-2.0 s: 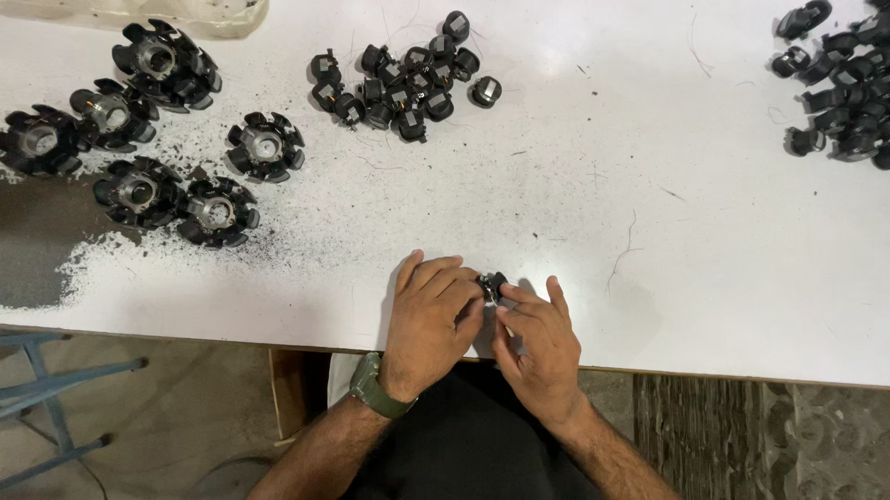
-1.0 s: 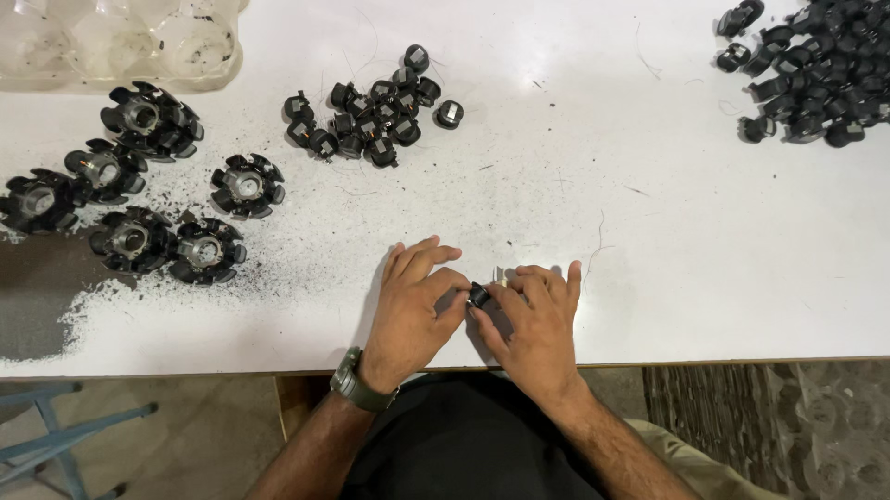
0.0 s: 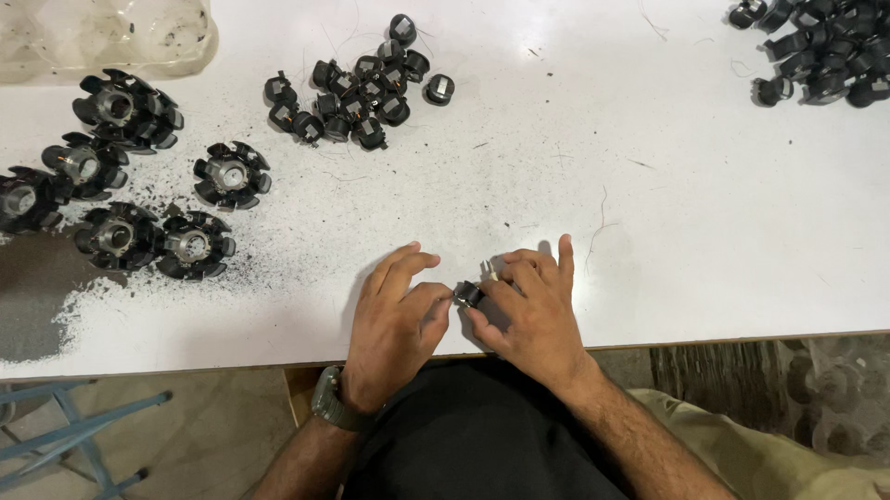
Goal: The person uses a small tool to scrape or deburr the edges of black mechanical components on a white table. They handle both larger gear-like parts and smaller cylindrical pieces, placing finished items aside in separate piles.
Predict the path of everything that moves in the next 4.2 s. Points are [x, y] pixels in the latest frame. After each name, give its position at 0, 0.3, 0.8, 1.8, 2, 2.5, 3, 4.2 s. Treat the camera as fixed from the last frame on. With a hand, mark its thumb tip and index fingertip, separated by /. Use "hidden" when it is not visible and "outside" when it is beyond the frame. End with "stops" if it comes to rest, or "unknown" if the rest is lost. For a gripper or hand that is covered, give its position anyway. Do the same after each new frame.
small blade tool with pale taped handle: [489, 271] [490, 272] [489, 272] [486, 300] [516, 286] [593, 252] [523, 267] [517, 279]
small black cylindrical coil: [469, 294] [468, 294] [465, 297] [480, 293] [553, 241] [752, 104] stops
bunch of small black cylindrical coils: [357, 89] [357, 89] [357, 89] [357, 89] [357, 89] [375, 92] [430, 93] [429, 86]
black gear-like stator with metal hub: [231, 176] [231, 176] [231, 176] [231, 176] [231, 176] [231, 176] [231, 176] [451, 279]
left hand: [446, 305]/[444, 294] [453, 317]/[456, 303] [448, 301]/[449, 305] [472, 302]/[468, 301] [458, 250]/[447, 232] [412, 135]/[361, 83] [510, 136]/[470, 85] [478, 302]/[450, 261]
right hand: [473, 316]/[483, 290] [471, 316]/[482, 291] [475, 315]/[483, 288] [488, 324]/[485, 312] [558, 264]/[560, 255] [592, 261]/[597, 247] [531, 282]/[524, 272] [517, 289]/[528, 269]

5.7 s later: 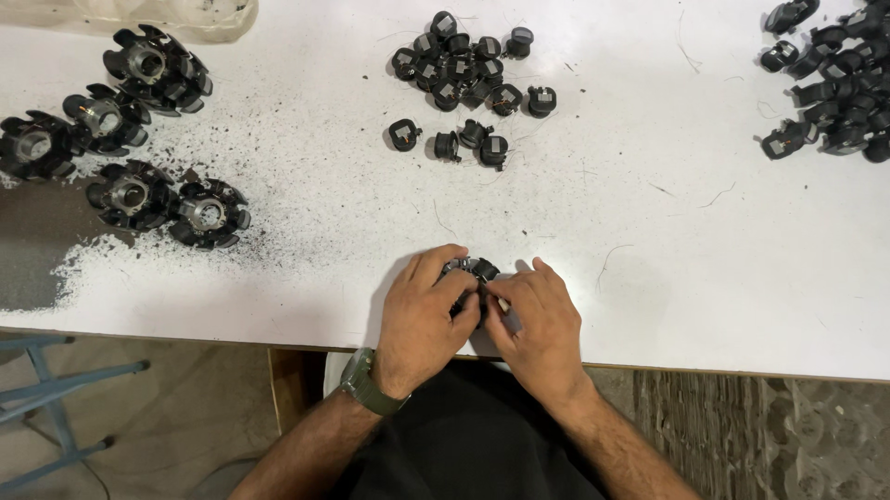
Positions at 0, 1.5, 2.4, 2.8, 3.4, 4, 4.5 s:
left hand: [471, 298]/[467, 283] [468, 292]/[463, 288] [463, 288]/[462, 266] [458, 285]/[460, 267] [460, 286]/[466, 272] [459, 286]/[460, 273] [453, 294]/[452, 281]

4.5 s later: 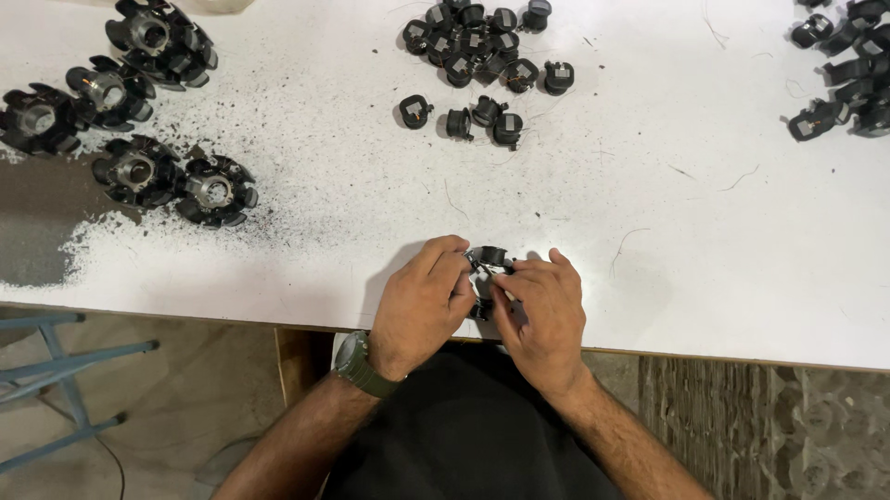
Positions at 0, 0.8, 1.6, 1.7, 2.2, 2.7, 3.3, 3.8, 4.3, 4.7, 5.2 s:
small blade tool with pale taped handle: [494, 278] [646, 211] [596, 247] [590, 252] [556, 276] [547, 282] [537, 292] stops
black gear-like stator with metal hub: [481, 282] [627, 227] [660, 206] stops
black gear-like stator with metal hub: [216, 190] [306, 207] [488, 264] [502, 262] [512, 268] [508, 270] stops
black gear-like stator with metal hub: [153, 35] [153, 35] [233, 65] [296, 116] [348, 173] stops
black gear-like stator with metal hub: [178, 54] [178, 54] [252, 76] [314, 129] [357, 189] stops
left hand: [462, 277]/[462, 263] [335, 235]/[285, 154] [289, 92]/[218, 17] [343, 159]/[309, 72] [513, 285]/[525, 257] [504, 278]/[504, 256] [501, 277]/[503, 263] [507, 275]/[502, 268] [504, 278]/[504, 264] [510, 283]/[508, 272] [502, 276]/[498, 273]
right hand: [494, 291]/[499, 278] [644, 216]/[657, 213] [491, 293]/[491, 282] [503, 298]/[503, 286] [555, 283]/[565, 267] [536, 279]/[546, 268] [527, 289]/[537, 278] stops

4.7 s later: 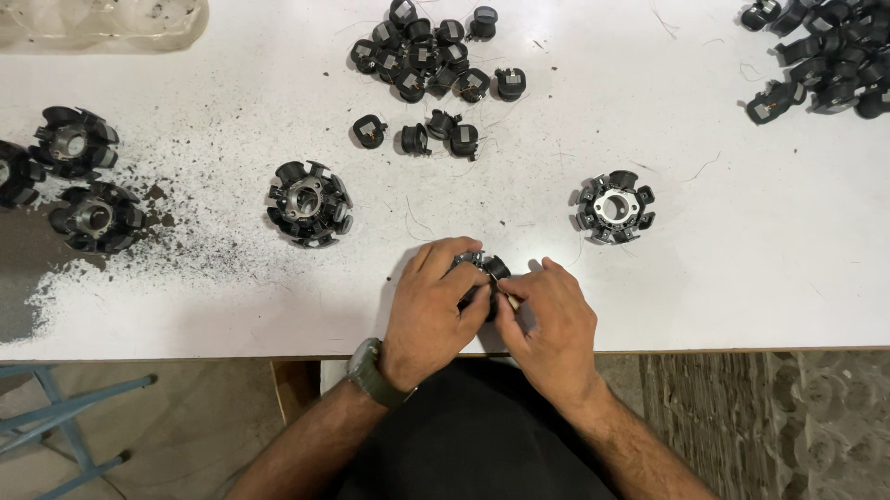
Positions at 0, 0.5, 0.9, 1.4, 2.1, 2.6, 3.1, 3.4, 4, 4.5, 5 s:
small blade tool with pale taped handle: [509, 297] [506, 301] [496, 290] [514, 298] [498, 293] [493, 295] [550, 289] [601, 233] [506, 291] [482, 298] [480, 295]
black gear-like stator with metal hub: [477, 285] [472, 285] [460, 296] [467, 302] [471, 304] [458, 304] [505, 304] [571, 252] stops
black gear-like stator with metal hub: [306, 200] [306, 200] [306, 200] [306, 200] [306, 200] [306, 200] [306, 200] [311, 192] [441, 284] stops
left hand: [483, 293]/[480, 282] [476, 287]/[471, 284] [477, 288]/[472, 284] [465, 277]/[464, 265] [460, 280]/[458, 272] [455, 290]/[452, 280] [380, 229]/[307, 180] [359, 213]/[287, 111] [462, 304]/[450, 276] [449, 290]/[442, 272] [454, 295]/[451, 284]
right hand: [501, 296]/[505, 285] [499, 301]/[504, 290] [499, 303]/[501, 291] [504, 294]/[511, 285] [489, 301]/[494, 289] [487, 300]/[490, 287] [534, 280]/[541, 272] [590, 233]/[599, 226] [508, 302]/[517, 291] [472, 301]/[477, 288] [469, 296]/[474, 281]

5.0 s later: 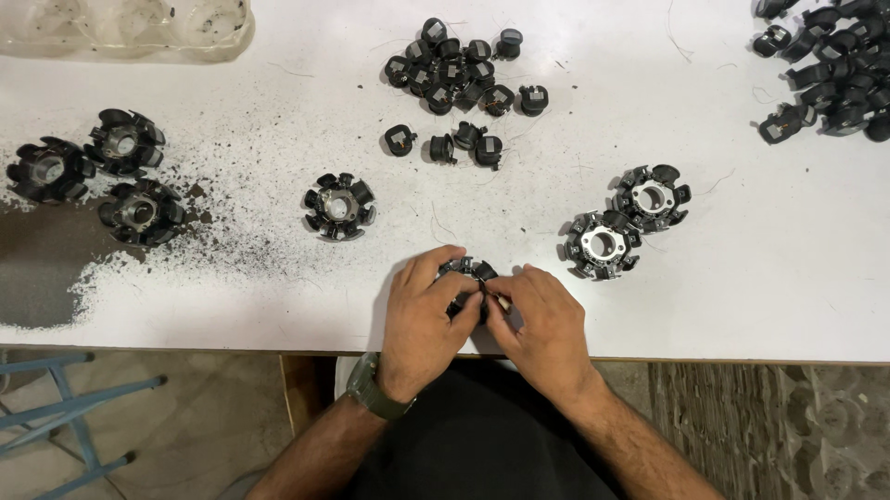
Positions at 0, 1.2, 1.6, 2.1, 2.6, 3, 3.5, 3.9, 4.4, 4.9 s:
small blade tool with pale taped handle: [499, 299] [502, 295] [496, 289] [492, 299] [488, 299] [546, 301] [594, 248] [504, 292] [502, 306] [496, 304]
black gear-like stator with metal hub: [466, 289] [462, 291] [462, 292] [467, 297] [466, 297] [521, 299] [591, 250] stops
black gear-like stator with metal hub: [338, 206] [338, 206] [338, 206] [338, 206] [338, 206] [338, 206] [460, 288] [458, 294] stops
left hand: [473, 299]/[471, 288] [456, 280]/[454, 261] [458, 294]/[462, 278] [455, 285]/[455, 268] [446, 292]/[446, 278] [400, 233]/[359, 201] [502, 309]/[460, 275] [447, 296]/[434, 292] [466, 297]/[460, 287] [474, 304]/[469, 291]
right hand: [488, 300]/[494, 285] [492, 293]/[497, 282] [489, 290]/[493, 275] [484, 304]/[487, 292] [480, 301]/[483, 290] [534, 293]/[540, 283] [581, 257]/[596, 250] [500, 297]/[503, 286] [495, 307]/[500, 296] [490, 305]/[490, 293]

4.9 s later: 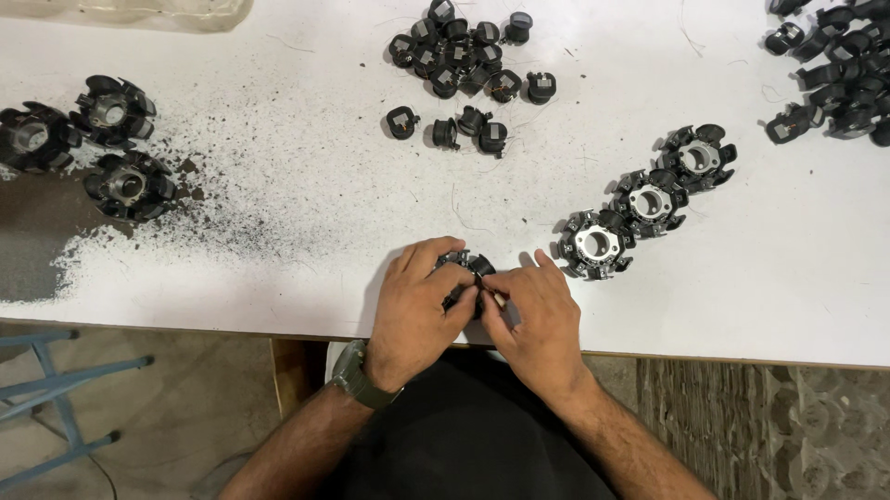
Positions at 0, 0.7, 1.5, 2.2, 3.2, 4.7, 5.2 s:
small blade tool with pale taped handle: [494, 294] [492, 297] [498, 288] [499, 286] [497, 299] [691, 280] [732, 297]
black gear-like stator with metal hub: [697, 157] [697, 157] [697, 157] [697, 157] [697, 157] [697, 157] [727, 134]
black gear-like stator with metal hub: [595, 244] [595, 244] [595, 244] [595, 244] [595, 244] [612, 239] [766, 190]
black gear-like stator with metal hub: [462, 285] [460, 282] [458, 282] [457, 283] [467, 290] [594, 258] [750, 217]
left hand: [471, 294]/[466, 281] [464, 284]/[458, 281] [460, 277]/[450, 258] [452, 285]/[455, 267] [461, 280]/[458, 265] [609, 283]/[623, 206] [748, 257]/[809, 167]
right hand: [487, 296]/[489, 283] [484, 298]/[487, 285] [489, 285]/[496, 276] [487, 286]/[491, 273] [484, 298]/[489, 288] [691, 290]/[716, 285] [732, 310]/[752, 312]

